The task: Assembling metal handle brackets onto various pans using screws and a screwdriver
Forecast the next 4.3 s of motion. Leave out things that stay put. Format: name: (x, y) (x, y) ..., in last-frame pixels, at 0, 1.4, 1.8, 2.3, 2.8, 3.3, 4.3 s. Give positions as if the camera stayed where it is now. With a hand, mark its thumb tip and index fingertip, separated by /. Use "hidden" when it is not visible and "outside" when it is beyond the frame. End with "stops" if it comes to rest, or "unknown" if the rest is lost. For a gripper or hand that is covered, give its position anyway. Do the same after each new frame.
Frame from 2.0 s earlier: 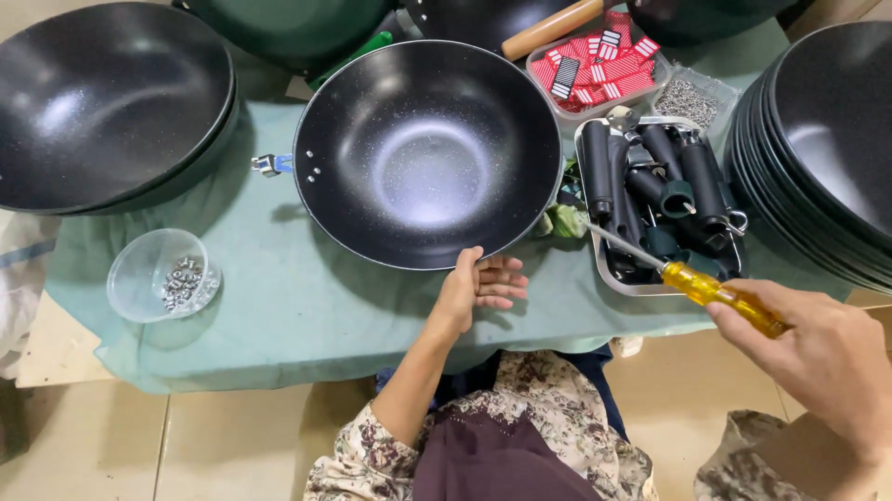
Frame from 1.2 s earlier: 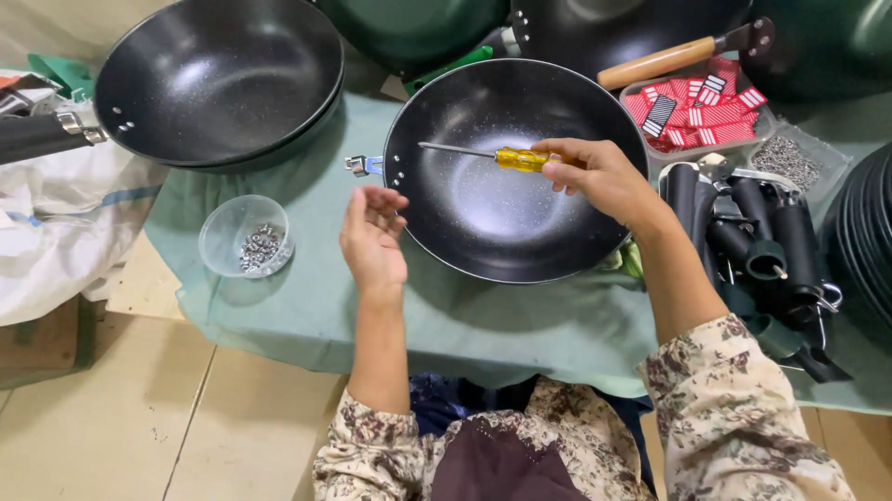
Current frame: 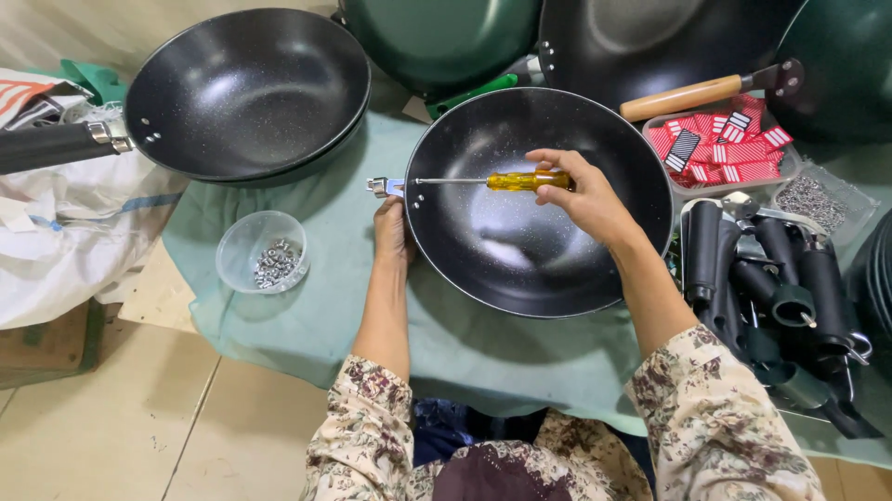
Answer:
right hand: (540, 190)/(533, 154) (559, 169)/(555, 159) (558, 175)/(556, 157) (560, 171)/(557, 159) (559, 168)/(555, 161) stops

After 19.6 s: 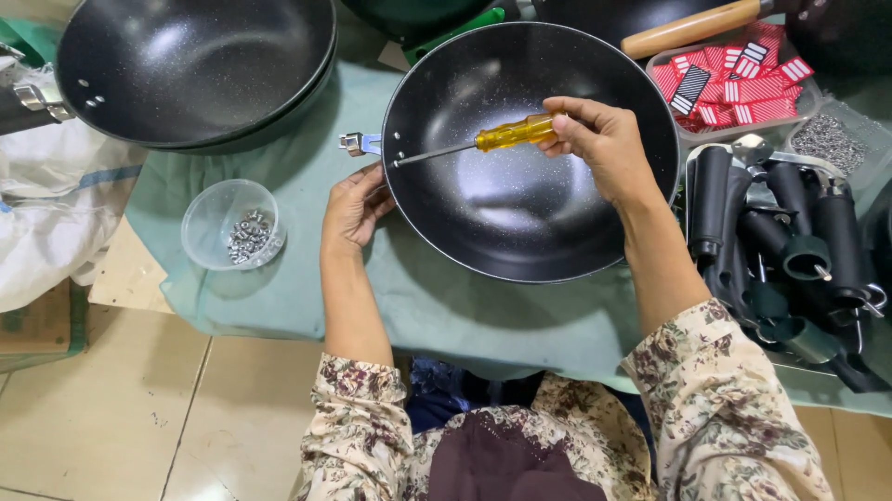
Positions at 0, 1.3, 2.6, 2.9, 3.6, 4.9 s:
right hand: (554, 122)/(546, 103) (552, 122)/(545, 112) (553, 125)/(547, 111) (556, 125)/(548, 107) (554, 133)/(551, 121) (553, 132)/(554, 112)

